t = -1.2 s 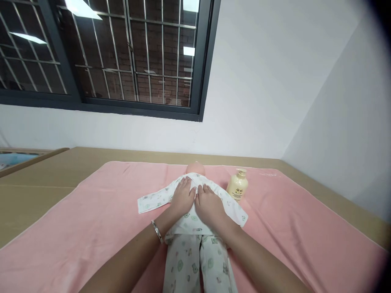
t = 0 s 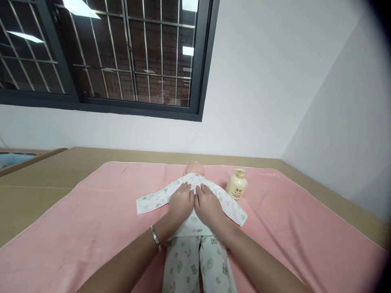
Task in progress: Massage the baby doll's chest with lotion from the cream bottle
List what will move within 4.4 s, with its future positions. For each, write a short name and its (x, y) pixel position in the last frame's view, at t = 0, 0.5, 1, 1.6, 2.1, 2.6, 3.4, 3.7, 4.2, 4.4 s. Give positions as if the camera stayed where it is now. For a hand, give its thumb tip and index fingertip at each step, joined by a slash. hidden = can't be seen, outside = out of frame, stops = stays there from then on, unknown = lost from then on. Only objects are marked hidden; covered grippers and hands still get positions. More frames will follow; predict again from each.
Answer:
left hand: (191, 191)/(192, 186) (192, 193)/(192, 189) (190, 192)/(191, 183) (190, 193)/(191, 184) (190, 192)/(192, 183) (217, 203)/(217, 187) (224, 164)/(232, 166) (221, 177)/(228, 180) (201, 176)/(208, 177) (189, 171)/(198, 170)

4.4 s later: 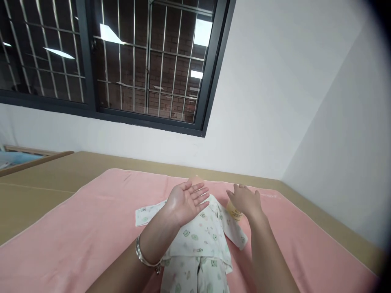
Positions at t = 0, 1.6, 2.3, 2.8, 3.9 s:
left hand: (193, 184)/(201, 184) (212, 205)/(227, 197) (185, 178)/(196, 179) unknown
right hand: (229, 189)/(233, 189) (198, 214)/(204, 181) outside/(178, 203) (188, 252)/(196, 193) (187, 220)/(176, 207)

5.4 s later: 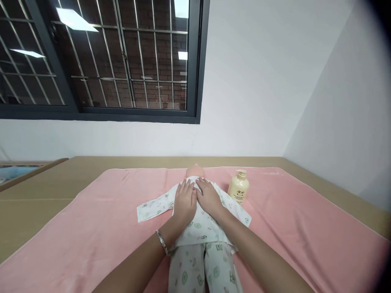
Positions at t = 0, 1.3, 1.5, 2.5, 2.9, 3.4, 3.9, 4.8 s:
right hand: (197, 189)/(195, 180) (197, 197)/(199, 188) (197, 193)/(198, 184) (199, 194)/(199, 195) (200, 192)/(197, 190) (201, 194)/(200, 195) (200, 190)/(198, 187) (200, 195)/(199, 198)

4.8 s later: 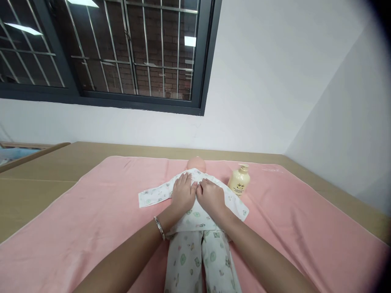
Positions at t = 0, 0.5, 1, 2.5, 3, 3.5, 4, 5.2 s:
left hand: (194, 182)/(192, 175) (195, 185)/(195, 188) (195, 185)/(193, 177) (194, 186)/(193, 177) (195, 187)/(193, 180) (194, 186)/(192, 177) stops
right hand: (200, 185)/(199, 188) (202, 179)/(198, 178) (202, 184)/(201, 189) (201, 187)/(201, 188) (201, 182)/(202, 175) (201, 184)/(202, 186) (200, 184)/(202, 179) (200, 188)/(200, 186)

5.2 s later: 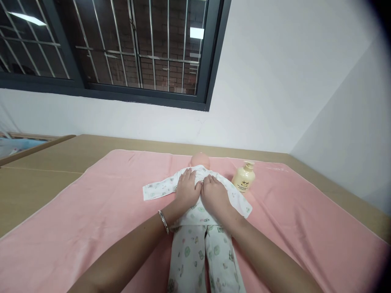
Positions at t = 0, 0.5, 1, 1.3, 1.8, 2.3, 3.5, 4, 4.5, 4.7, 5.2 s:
left hand: (198, 181)/(195, 172) (198, 182)/(198, 176) (197, 178)/(195, 171) (199, 179)/(196, 172) (198, 180)/(198, 175) (199, 176)/(197, 174) (199, 177)/(196, 173) (197, 180)/(198, 180) (199, 179)/(197, 173) stops
right hand: (204, 183)/(203, 182) (204, 178)/(204, 171) (202, 183)/(201, 181) (208, 178)/(203, 176) (208, 178)/(204, 173) (204, 181)/(202, 181) (204, 179)/(204, 179) (205, 179)/(206, 173) (204, 178)/(206, 170) unknown

